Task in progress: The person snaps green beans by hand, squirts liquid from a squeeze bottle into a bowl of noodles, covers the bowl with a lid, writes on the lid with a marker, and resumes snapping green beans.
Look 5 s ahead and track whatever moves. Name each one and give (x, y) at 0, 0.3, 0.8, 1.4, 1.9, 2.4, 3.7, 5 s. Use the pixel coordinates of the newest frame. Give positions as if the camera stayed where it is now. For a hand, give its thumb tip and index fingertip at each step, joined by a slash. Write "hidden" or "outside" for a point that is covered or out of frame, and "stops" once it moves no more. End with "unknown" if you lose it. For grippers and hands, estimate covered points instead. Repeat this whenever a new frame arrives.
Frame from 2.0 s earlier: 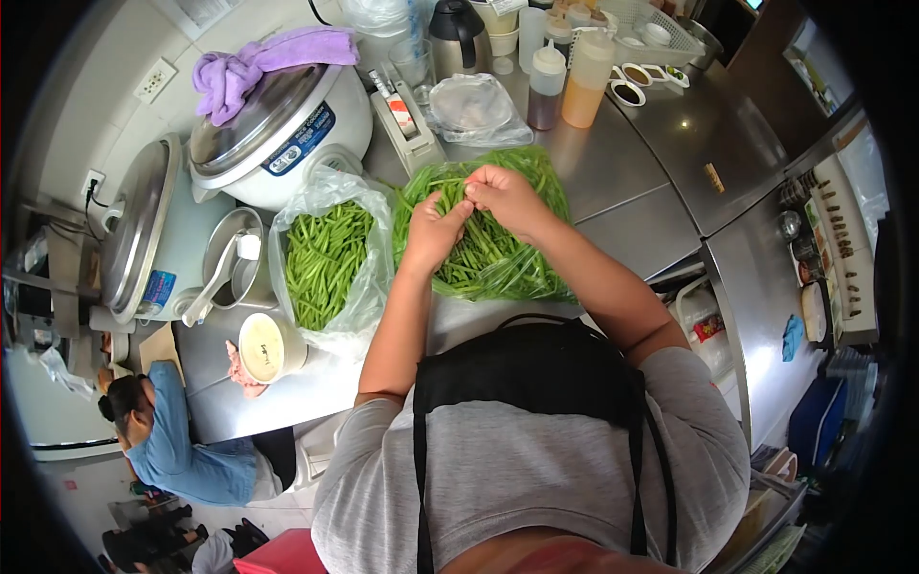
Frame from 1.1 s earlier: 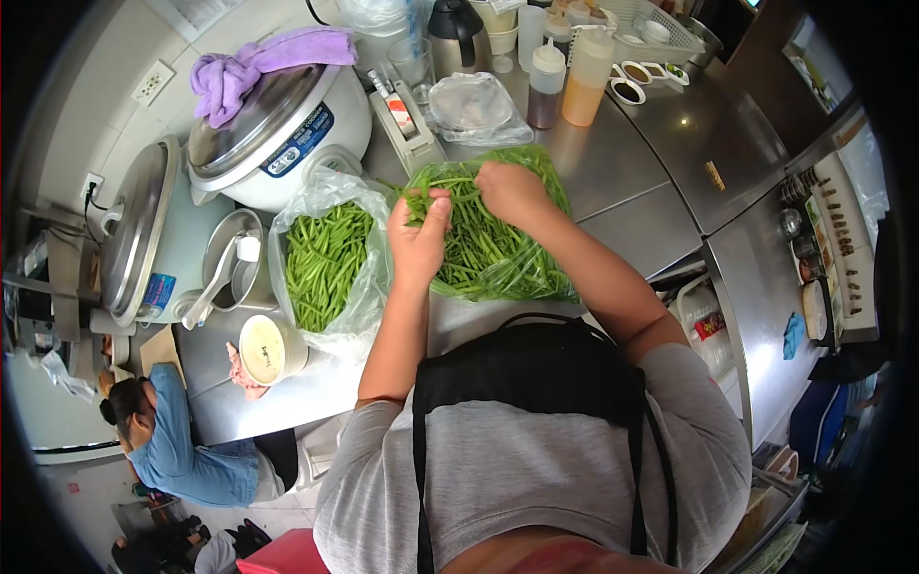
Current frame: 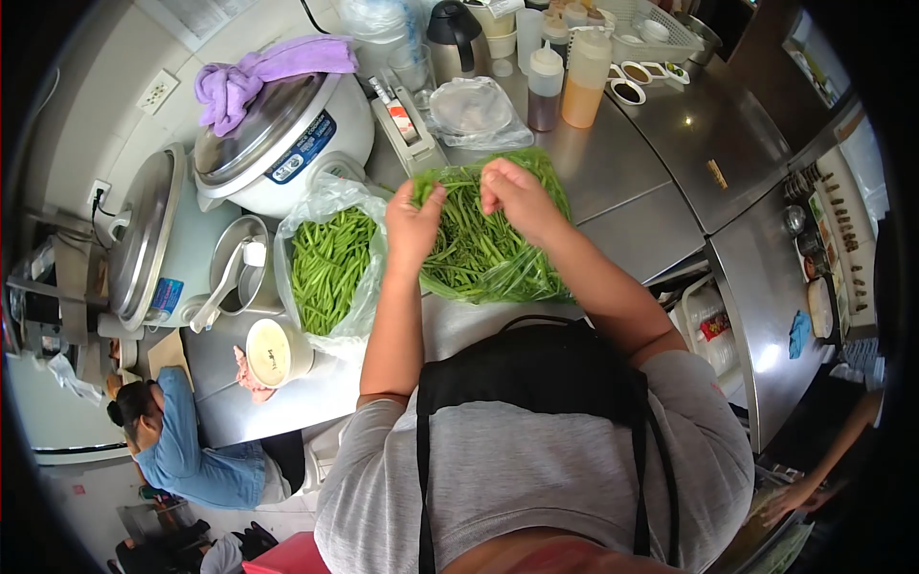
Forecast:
handful of snapped green beans: (419, 194) (401, 191) (373, 213) hidden hidden hidden hidden hidden
handful of snapped green beans: hidden hidden hidden (448, 208) (458, 214) (461, 232) (421, 208) hidden
left hand: (439, 188)/(437, 187) (419, 181)/(418, 184) (368, 188)/(377, 196) (462, 213)/(456, 204) (477, 209)/(477, 203) (477, 211)/(480, 201) (425, 188)/(430, 188) (416, 211)/(407, 210)
right hand: (483, 177)/(478, 190) (471, 216)/(479, 219) (465, 221)/(462, 222) (473, 189)/(472, 186) (483, 183)/(483, 182) (480, 188)/(485, 184) (459, 227)/(467, 226) (535, 202)/(541, 185)

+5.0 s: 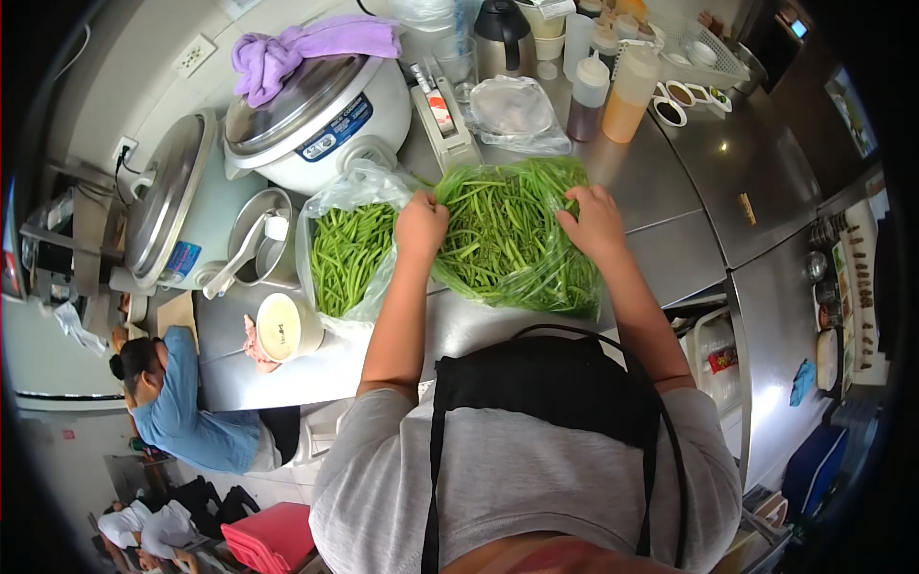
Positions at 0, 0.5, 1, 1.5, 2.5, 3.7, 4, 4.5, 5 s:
left hand: (445, 206)/(436, 204) (434, 173)/(434, 168) (440, 171)/(437, 165) (443, 182)/(435, 182) (495, 223)/(489, 209) (521, 213)/(524, 217) (535, 311)/(535, 314) (513, 316)/(516, 302) (490, 231)/(487, 223)
right hand: (566, 214)/(573, 197) (570, 212)/(579, 191) (577, 212)/(579, 194) (583, 192)/(577, 195) (560, 257)/(563, 255) (566, 196)/(563, 189) (571, 195)/(566, 186) (536, 238)/(540, 228) (517, 213)/(522, 211)

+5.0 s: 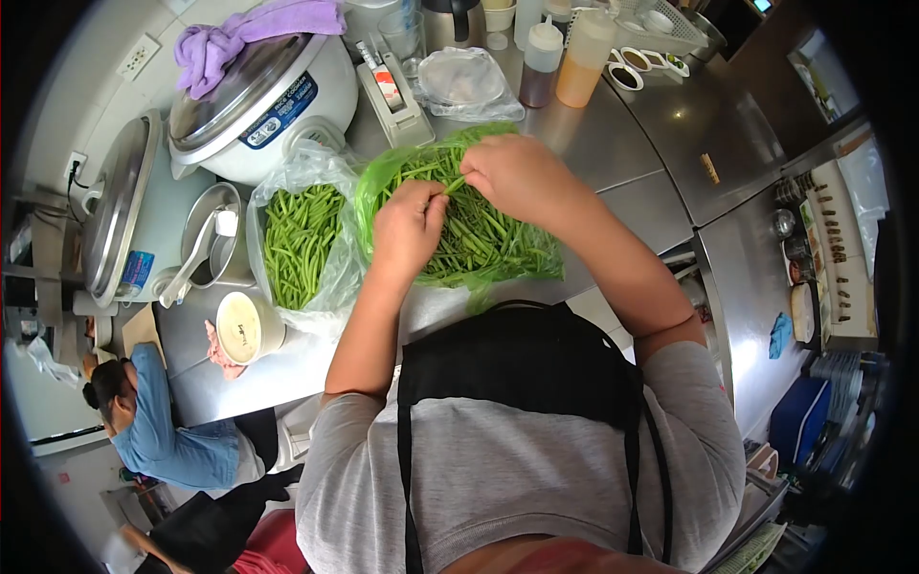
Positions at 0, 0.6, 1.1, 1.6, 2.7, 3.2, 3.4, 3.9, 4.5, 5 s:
handful of snapped green beans: (451, 188) (458, 185) (411, 189) (402, 187) (414, 169) (422, 178) (382, 181) (405, 197) (417, 181) (357, 187)
left hand: (446, 199)/(442, 191) (442, 186)/(454, 192) (395, 178)/(403, 173) (385, 178)/(393, 178) (432, 171)/(437, 174) (418, 170)/(430, 175) (376, 171)/(390, 177) (421, 194)/(419, 188) (414, 171)/(423, 172) (371, 185)/(377, 188)
right hand: (473, 177)/(478, 175) (498, 152)/(500, 169) (462, 201)/(462, 202) (469, 151)/(461, 159) (480, 140)/(473, 137) (474, 148)/(473, 156) (465, 162)/(465, 168) (442, 182)/(444, 178) (446, 194)/(451, 196) (427, 193)/(429, 191)

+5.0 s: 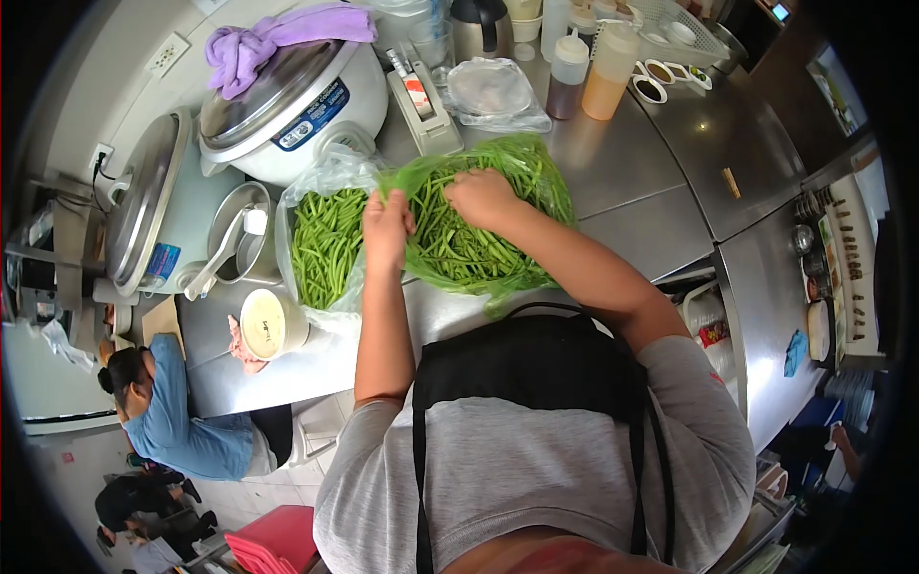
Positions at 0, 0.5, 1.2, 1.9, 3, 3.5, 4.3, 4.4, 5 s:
handful of snapped green beans: (388, 192) (455, 191) (441, 193) (439, 196) (452, 185) (451, 186) (473, 193) (458, 187) hidden
left hand: (402, 192)/(407, 194) (468, 190)/(472, 195) (454, 190)/(458, 187) (439, 180)/(454, 179) (467, 186)/(471, 188) (469, 181)/(468, 184) (484, 201)/(482, 195) (469, 195)/(471, 191) (368, 197)/(367, 196)
right hand: (455, 201)/(457, 199) (482, 158)/(479, 167) (478, 185)/(486, 188) (491, 191)/(499, 191) (475, 175)/(482, 171) (491, 172)/(504, 184) (501, 177)/(501, 176) (498, 173)/(497, 170) (491, 194)/(488, 189)

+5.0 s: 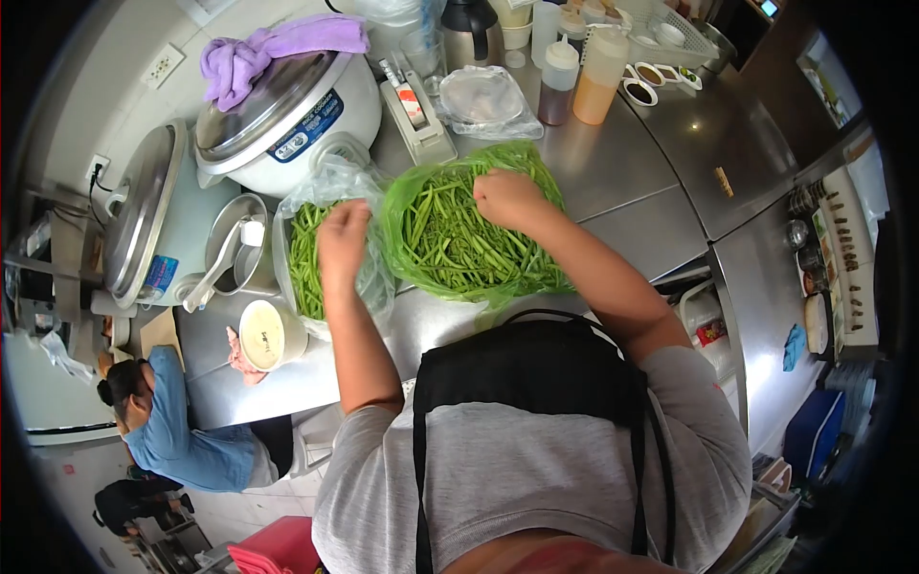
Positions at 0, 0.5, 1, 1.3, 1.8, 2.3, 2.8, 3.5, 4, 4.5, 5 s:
small bunch of green bean pieces: hidden (445, 202) (447, 196) (452, 209) (459, 204) (460, 196) (426, 241) (444, 222) (434, 205) (415, 207) (469, 216)
left hand: (364, 207)/(363, 206) (435, 187)/(450, 184) (415, 185)/(430, 181) (430, 189)/(446, 188) (457, 192)/(465, 207) (455, 189)/(460, 208) (437, 233)/(424, 246) (456, 207)/(470, 212) (451, 209)/(459, 208) (440, 207)/(434, 194) (486, 221)/(482, 215)
right hand: (486, 202)/(482, 197) (479, 216)/(480, 210) (477, 204)/(472, 209) (478, 209)/(476, 214) (479, 188)/(486, 189) (470, 190)/(476, 187) (495, 182)/(501, 194) (491, 225)/(503, 223) (485, 225)/(495, 222) (501, 194)/(504, 185) (490, 203)/(495, 198)

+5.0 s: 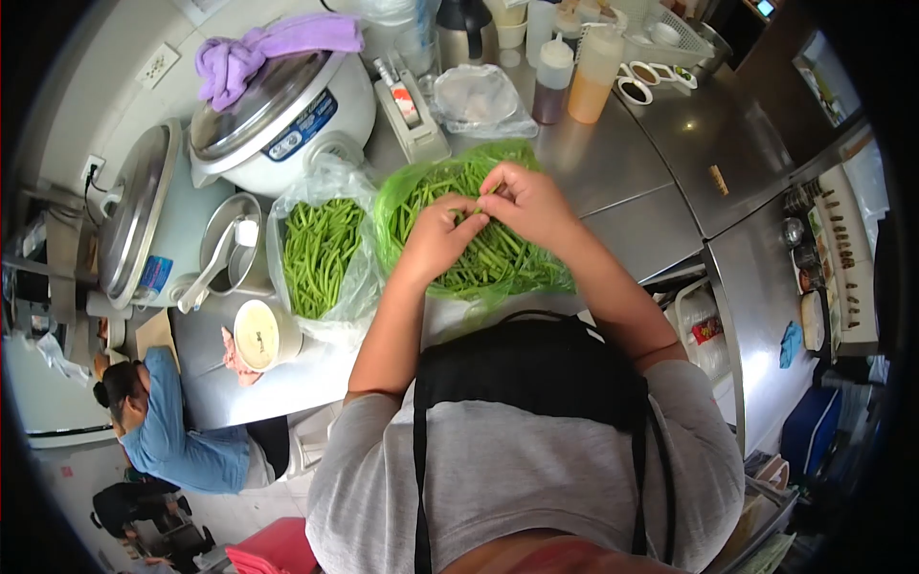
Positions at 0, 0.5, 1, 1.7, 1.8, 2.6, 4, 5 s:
small bunch of green bean pieces: (462, 214) (445, 221) (441, 210) (392, 227) (370, 251) (390, 238) (444, 240) (390, 228)
left hand: (480, 218)/(476, 213) (467, 215)/(468, 220) (441, 194)/(452, 196) (402, 224)/(413, 230) (380, 244)/(390, 251) (405, 241)/(410, 242) (452, 250)/(442, 246) (383, 212)/(396, 217)
right hand: (484, 201)/(489, 196) (502, 184)/(500, 185) (476, 230)/(481, 233) (479, 202)/(479, 187) (477, 200)/(479, 181) (470, 181)/(461, 163) (470, 220)/(472, 221) (494, 178)/(476, 173)

